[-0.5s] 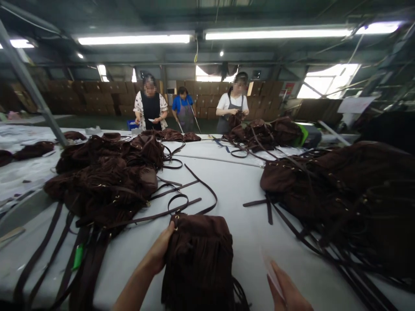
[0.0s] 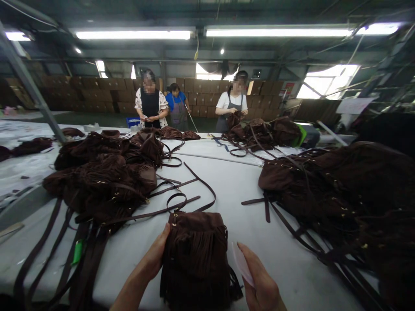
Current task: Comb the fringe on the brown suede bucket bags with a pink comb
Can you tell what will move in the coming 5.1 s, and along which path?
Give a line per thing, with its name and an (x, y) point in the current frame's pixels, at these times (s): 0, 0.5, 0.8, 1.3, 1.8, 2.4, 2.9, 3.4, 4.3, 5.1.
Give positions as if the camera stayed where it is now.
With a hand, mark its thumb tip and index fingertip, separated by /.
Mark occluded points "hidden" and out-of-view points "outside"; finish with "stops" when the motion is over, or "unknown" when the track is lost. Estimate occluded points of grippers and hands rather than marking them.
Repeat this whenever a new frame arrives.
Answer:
pink comb: (243, 264) (191, 265) (236, 235) (225, 247) (190, 298) (227, 256) (206, 268) hidden hidden (174, 262)
brown suede fringed bucket bag: (197, 258) (200, 253) (198, 256) (193, 258) (198, 259) (202, 256) (202, 253) (194, 256) (191, 259) (202, 251)
left hand: (171, 223)/(185, 223) (180, 283)/(181, 240) (178, 270)/(180, 236) (182, 247)/(186, 225) (168, 233)/(170, 235) (178, 243)/(181, 249) (183, 237)/(185, 245) (174, 251)/(173, 261) (174, 247)/(168, 265) (166, 255)/(171, 247)
right hand: (245, 271)/(237, 244) (195, 271)/(186, 261) (217, 218)/(217, 221) (211, 246)/(208, 250) (204, 303)/(193, 276) (211, 259)/(209, 262) (198, 273)/(195, 256) unknown

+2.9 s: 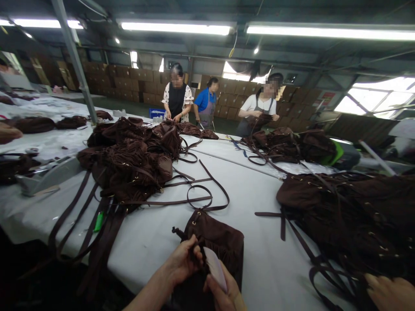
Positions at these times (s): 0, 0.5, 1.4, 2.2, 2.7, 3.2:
pink comb: (216, 270) hidden hidden (188, 257) (194, 233) (187, 236)
brown suede fringed bucket bag: (213, 255) (205, 255) (202, 257) (212, 252) (211, 244) (205, 241)
left hand: (194, 233)/(196, 242) (187, 245)/(182, 254) (187, 241)/(180, 258) (175, 246)/(180, 240) (186, 246)/(184, 232) (187, 242)/(178, 223)

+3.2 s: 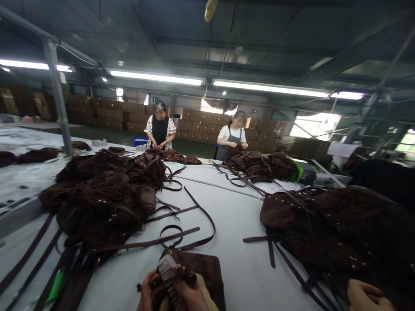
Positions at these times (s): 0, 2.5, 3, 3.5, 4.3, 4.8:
pink comb: (171, 278) (189, 240) (191, 252) (193, 267) hidden hidden
brown suede fringed bucket bag: (191, 281) (180, 301) (177, 291) (184, 273) (189, 268) (181, 278)
left hand: (171, 286)/(160, 263) (176, 223)/(176, 231) (195, 231)/(191, 239) (178, 255)/(177, 225) (180, 249)/(182, 264) (173, 238)/(177, 251)
right hand: (175, 270)/(171, 277) (183, 248)/(192, 224) unknown

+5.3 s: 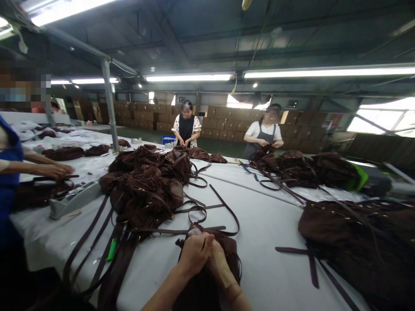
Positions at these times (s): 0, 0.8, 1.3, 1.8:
brown suede fringed bucket bag: (211, 272) hidden hidden (198, 286)

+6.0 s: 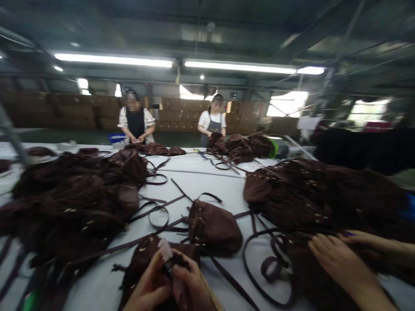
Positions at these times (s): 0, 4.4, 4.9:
pink comb: (170, 263) hidden (199, 257)
brown suede fringed bucket bag: (156, 272) hidden (149, 292)

